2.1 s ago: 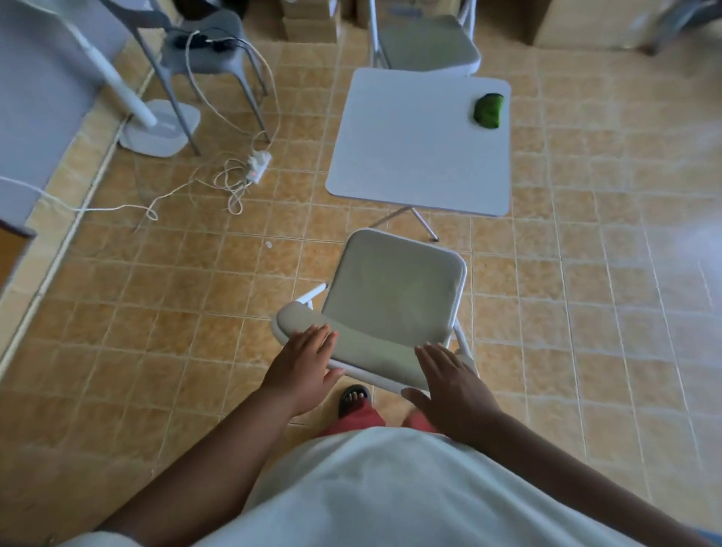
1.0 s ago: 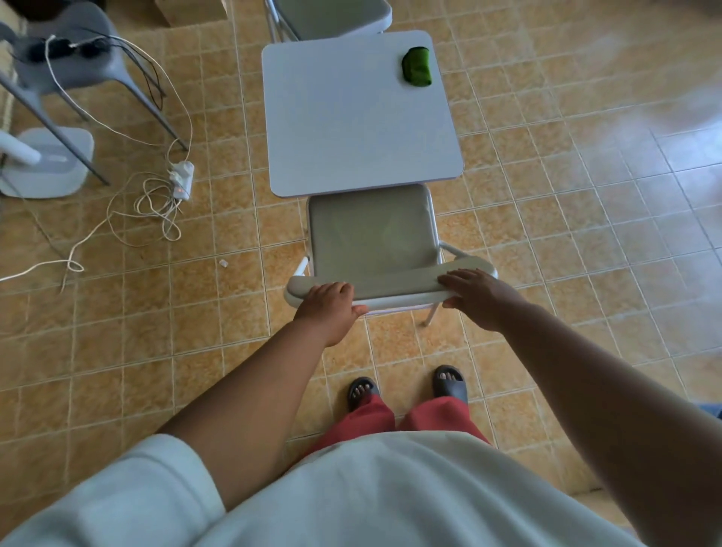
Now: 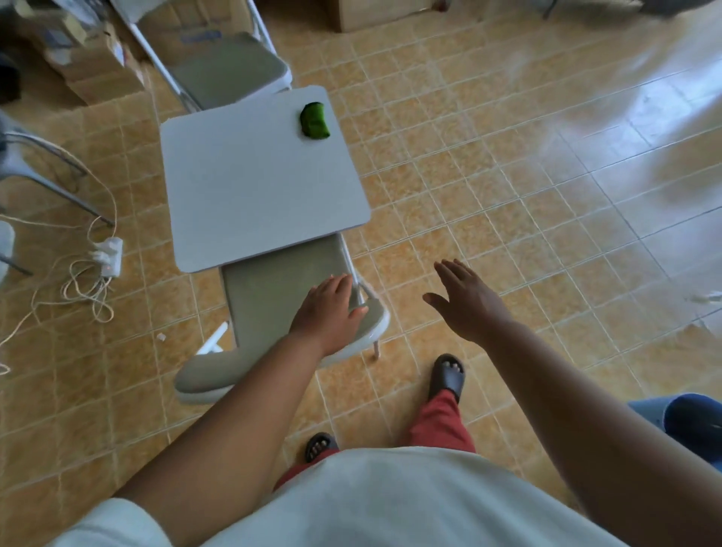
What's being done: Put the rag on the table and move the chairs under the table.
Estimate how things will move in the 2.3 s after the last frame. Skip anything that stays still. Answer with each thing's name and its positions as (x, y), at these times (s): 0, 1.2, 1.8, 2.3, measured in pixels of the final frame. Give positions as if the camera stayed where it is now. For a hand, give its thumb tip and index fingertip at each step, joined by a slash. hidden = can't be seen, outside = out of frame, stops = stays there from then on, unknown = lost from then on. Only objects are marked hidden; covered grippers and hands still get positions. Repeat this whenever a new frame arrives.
left hand: (364, 303)/(348, 273) (463, 1)/outside outside outside
right hand: (425, 291)/(440, 256) outside outside outside

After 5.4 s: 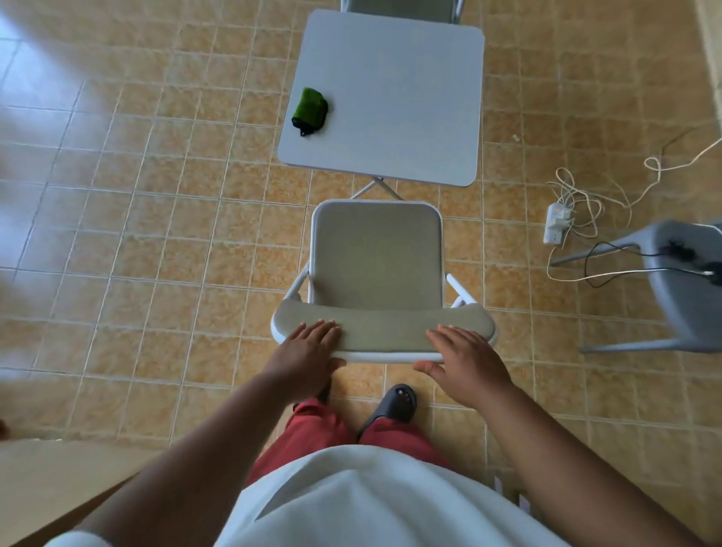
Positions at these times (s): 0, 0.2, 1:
gray folding chair with white frame: (379, 282) (367, 250) (353, 236)
left hand: (344, 356)/(336, 325) (328, 311)/(323, 281) (328, 282)/(318, 245)
right hand: (415, 363)/(431, 334) (395, 320)/(413, 292) (391, 286)/(415, 259)

